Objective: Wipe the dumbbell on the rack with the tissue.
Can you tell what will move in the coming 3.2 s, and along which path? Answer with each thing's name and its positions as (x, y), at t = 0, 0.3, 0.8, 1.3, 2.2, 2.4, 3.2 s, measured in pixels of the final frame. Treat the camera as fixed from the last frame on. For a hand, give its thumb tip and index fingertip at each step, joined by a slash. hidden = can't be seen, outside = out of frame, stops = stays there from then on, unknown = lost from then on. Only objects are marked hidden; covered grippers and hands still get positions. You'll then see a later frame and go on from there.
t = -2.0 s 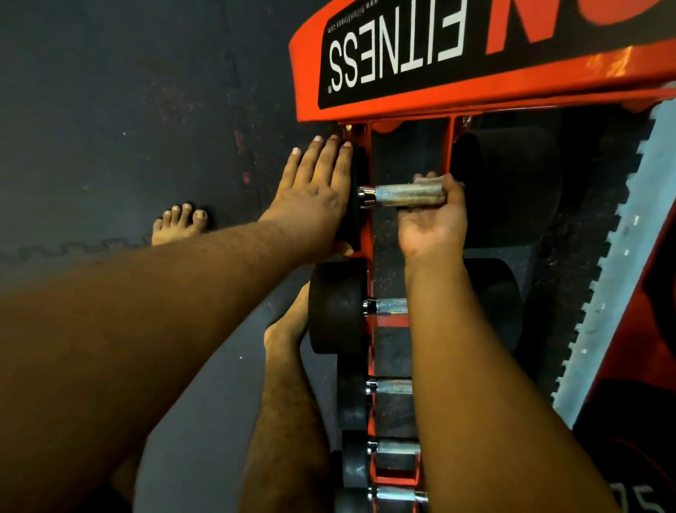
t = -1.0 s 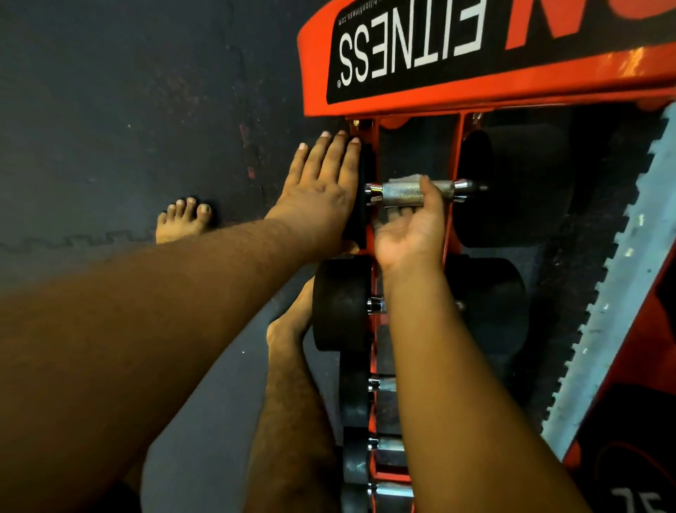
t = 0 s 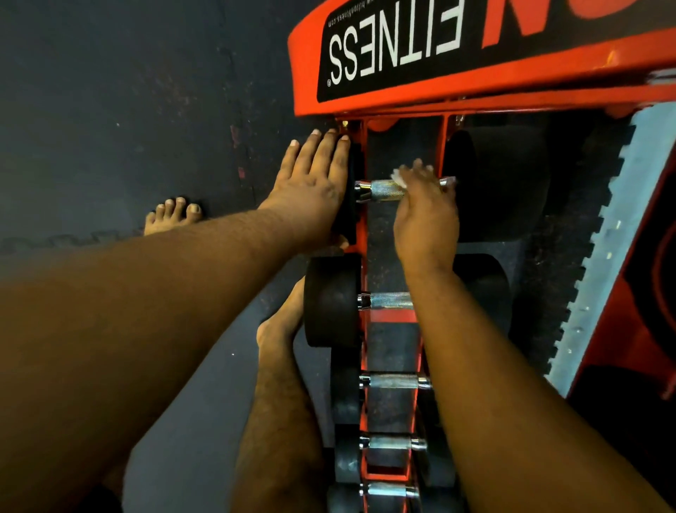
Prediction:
small white tissue: (400, 178) (415, 178) (402, 211) (388, 243) (390, 293) (387, 296) (376, 306)
left hand: (346, 243)/(337, 133) (346, 242)/(338, 133) (350, 245)/(337, 130) (347, 247)/(342, 155) (357, 346)/(349, 268) (353, 350)/(350, 268) (351, 352)/(351, 267)
right hand: (409, 193)/(408, 163) (403, 230)/(428, 175) (379, 221)/(374, 174) (392, 263)/(385, 237) (369, 334)/(368, 293) (371, 307)/(366, 284) (389, 304)/(387, 284)

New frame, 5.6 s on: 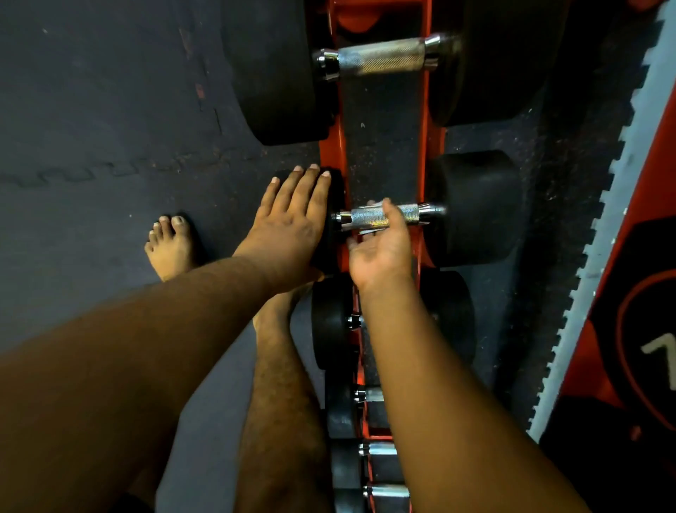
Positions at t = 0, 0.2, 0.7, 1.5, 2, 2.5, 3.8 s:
small white tissue: (372, 217) (395, 227) (358, 221) (346, 216) (352, 245) (359, 272) hidden
left hand: (330, 273)/(318, 165) (330, 274)/(320, 168) (332, 271)/(321, 168) (329, 274)/(321, 166) (328, 277)/(319, 168) (326, 296)/(326, 227) (335, 377)/(338, 288)
right hand: (381, 206)/(373, 204) (403, 207)/(390, 201) (365, 209)/(357, 208) (356, 256)/(349, 212) (393, 240)/(390, 200) (375, 294)/(364, 263) (366, 336)/(363, 305)

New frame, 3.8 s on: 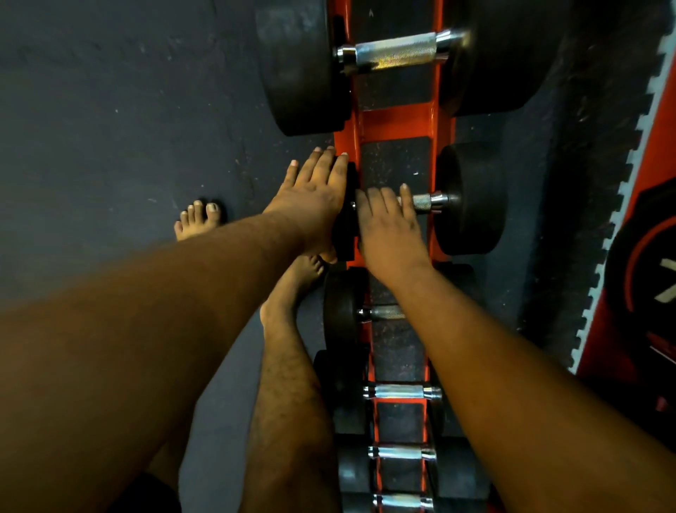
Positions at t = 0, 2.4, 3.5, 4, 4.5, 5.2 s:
small white tissue: hidden (398, 217) (370, 200) (367, 220) (365, 240) (395, 195)
left hand: (333, 264)/(338, 151) (340, 261)/(342, 150) (347, 256)/(342, 150) (336, 264)/(340, 151) stops
right hand: (372, 229)/(368, 192) (406, 195)/(401, 192) (372, 224)/(364, 187) (402, 209)/(400, 195) (374, 253)/(365, 232) (399, 197)/(392, 192)

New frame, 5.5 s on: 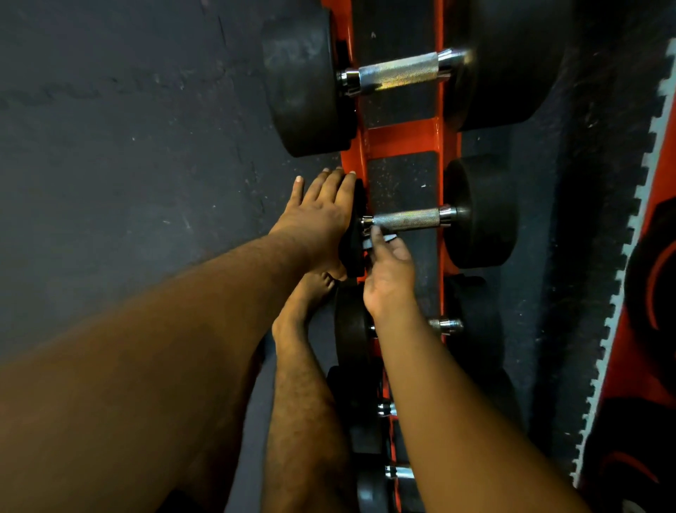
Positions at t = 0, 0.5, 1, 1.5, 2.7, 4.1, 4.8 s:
small white tissue: (378, 240) (369, 204) (378, 263) (383, 323) hidden hidden (430, 338)
left hand: (347, 282)/(348, 170) (344, 281)/(348, 170) (350, 278)/(349, 200) (359, 380)/(359, 294) (354, 381)/(359, 291) (354, 382)/(359, 292) (365, 384)/(361, 292)
right hand: (374, 229)/(371, 223) (383, 212)/(373, 190) (388, 281)/(381, 253) (389, 350)/(381, 311) (389, 341)/(384, 315) (418, 341)/(411, 308) (431, 332)/(432, 324)

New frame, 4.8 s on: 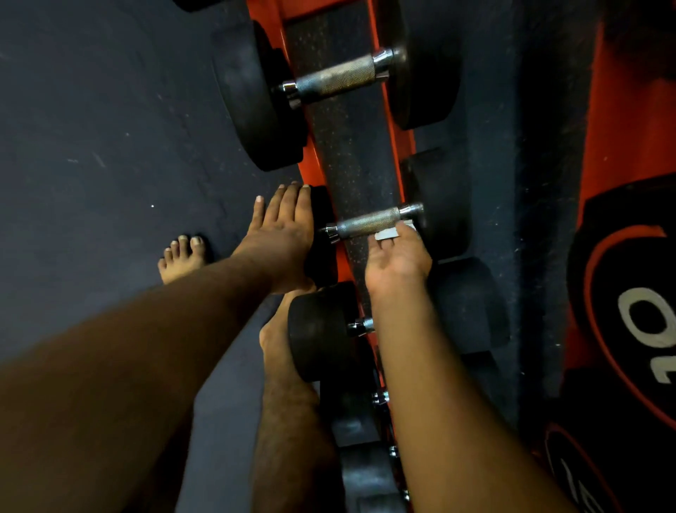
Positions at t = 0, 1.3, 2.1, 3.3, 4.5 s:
small white tissue: (392, 232) (384, 228) (340, 246) (344, 228) (356, 222)
right hand: (392, 224)/(392, 217) (390, 198)/(378, 202) (343, 250)/(337, 234) (344, 262)/(329, 228) (359, 216)/(357, 215)

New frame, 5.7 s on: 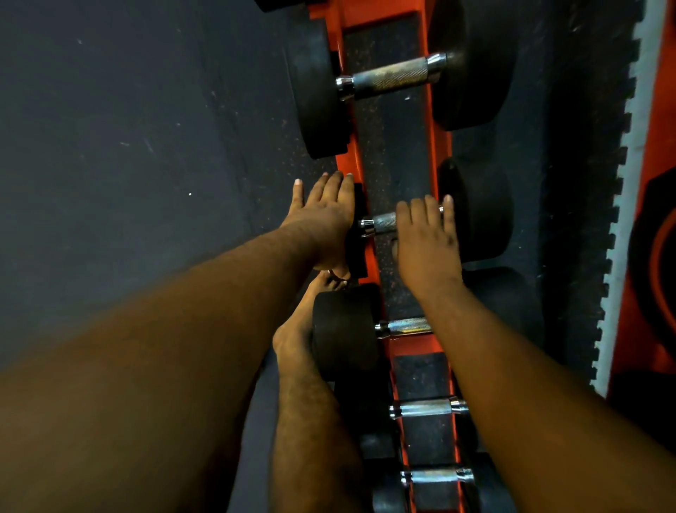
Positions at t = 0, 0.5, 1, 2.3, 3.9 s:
small white tissue: hidden hidden (388, 289) hidden (404, 356)
left hand: (346, 278)/(345, 174) (345, 278)/(344, 174) (358, 312)/(351, 245) (369, 381)/(357, 291) (372, 382)/(358, 292)
right hand: (403, 242)/(407, 208) (380, 240)/(366, 203) (405, 316)/(391, 282) (391, 332)/(384, 314) (408, 369)/(405, 347)

